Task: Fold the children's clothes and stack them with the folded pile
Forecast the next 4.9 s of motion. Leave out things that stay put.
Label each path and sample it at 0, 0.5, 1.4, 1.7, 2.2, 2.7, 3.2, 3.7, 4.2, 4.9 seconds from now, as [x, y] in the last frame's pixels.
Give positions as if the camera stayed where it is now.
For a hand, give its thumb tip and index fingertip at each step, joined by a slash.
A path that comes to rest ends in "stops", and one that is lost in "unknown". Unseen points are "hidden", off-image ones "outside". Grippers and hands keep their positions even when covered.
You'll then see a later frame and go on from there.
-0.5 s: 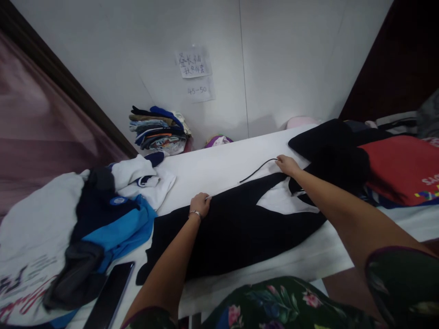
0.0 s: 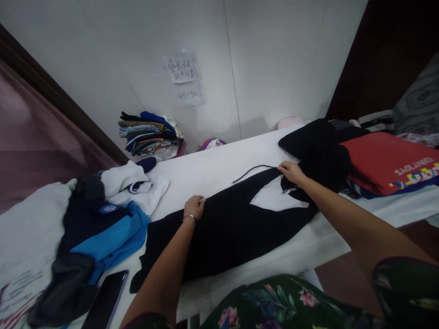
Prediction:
left hand: [204, 199]/[204, 199] [204, 200]/[204, 201] [203, 200]/[204, 201] [204, 200]/[204, 201] [201, 193]/[201, 194] [202, 195]/[202, 191] [219, 210]/[214, 201] [218, 210]/[213, 200] [214, 251]/[206, 236] [151, 274]/[146, 268]
right hand: [278, 170]/[278, 173] [284, 183]/[283, 185] [274, 182]/[275, 186] [268, 182]/[274, 186] [261, 169]/[269, 172] [261, 168]/[266, 167] [260, 179]/[260, 173] [241, 231]/[235, 211] [245, 232]/[238, 213] [247, 231]/[240, 213]

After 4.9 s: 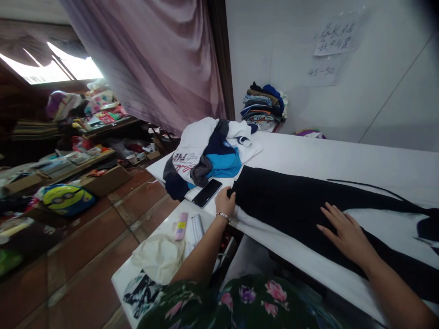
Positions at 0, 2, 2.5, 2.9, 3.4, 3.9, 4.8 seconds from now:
black and white hoodie: [329, 219] [322, 211] [300, 205] [302, 205] [305, 205] stops
left hand: [234, 192]/[232, 187] [239, 162]/[234, 160] [230, 167]/[225, 166] [269, 184]/[265, 174] [270, 191]/[267, 180] [279, 206]/[283, 198] [300, 188]/[292, 183]
right hand: [319, 228]/[319, 209] [313, 218]/[315, 199] [300, 221]/[301, 202] [302, 221]/[302, 202] [433, 266]/[419, 253] [405, 262]/[398, 260] [394, 252]/[394, 257]

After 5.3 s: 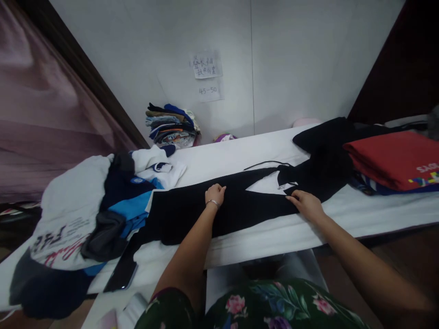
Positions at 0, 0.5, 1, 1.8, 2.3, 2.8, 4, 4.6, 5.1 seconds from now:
left hand: [225, 187]/[223, 192] [227, 189]/[226, 187] [236, 219]/[236, 219] [226, 226]/[234, 224] [223, 229]/[233, 224] [231, 187]/[232, 186] [240, 180]/[238, 181] [234, 181]/[235, 177] [239, 181]/[235, 183]
right hand: [287, 196]/[292, 200] [288, 195]/[295, 201] [288, 193]/[297, 201] [290, 196]/[292, 197] [267, 226]/[260, 206] [274, 188]/[266, 182] [266, 176]/[259, 174] [270, 171]/[267, 171] [268, 174]/[268, 175]

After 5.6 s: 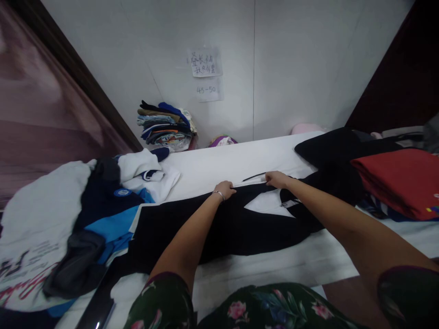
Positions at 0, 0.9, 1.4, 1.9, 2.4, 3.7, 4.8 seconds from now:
left hand: [235, 191]/[233, 190] [249, 199]/[248, 199] [248, 192]/[248, 192] [249, 200]/[244, 190] [223, 205]/[214, 198] [198, 210]/[188, 206] [178, 223]/[169, 217]
right hand: [267, 184]/[266, 182] [271, 187]/[266, 185] [275, 190]/[267, 188] [246, 201]/[244, 190] [247, 202]/[246, 191] [225, 218]/[225, 205] [214, 239]/[213, 219]

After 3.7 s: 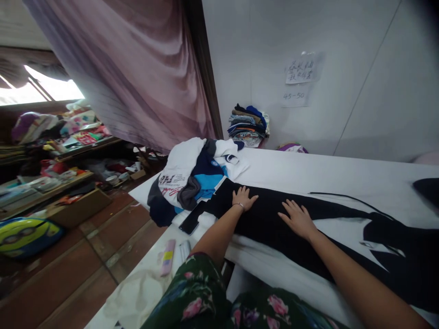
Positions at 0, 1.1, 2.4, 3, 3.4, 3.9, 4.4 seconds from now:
left hand: [257, 195]/[249, 189] [240, 197]/[235, 190] [266, 205]/[265, 196] [269, 204]/[267, 196] [360, 230]/[359, 235] [386, 242]/[388, 241] [371, 240]/[373, 233]
right hand: [279, 214]/[281, 204] [267, 223]/[268, 208] outside outside [401, 261]/[400, 233] outside outside

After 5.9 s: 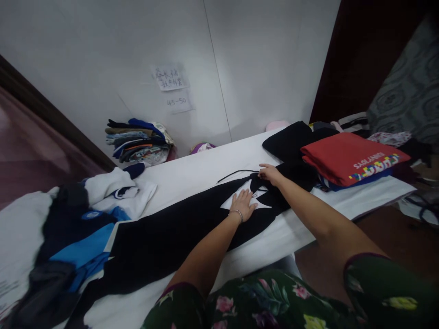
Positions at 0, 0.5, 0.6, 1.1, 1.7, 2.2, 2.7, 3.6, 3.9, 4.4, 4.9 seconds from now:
right hand: [260, 171]/[258, 166] [292, 135]/[292, 130] [288, 140]/[288, 134] [267, 190]/[261, 185] [266, 187]/[262, 181] [266, 191]/[258, 182] [267, 194]/[264, 186] [281, 175]/[278, 172] [273, 193]/[270, 186] [295, 165]/[294, 165] unknown

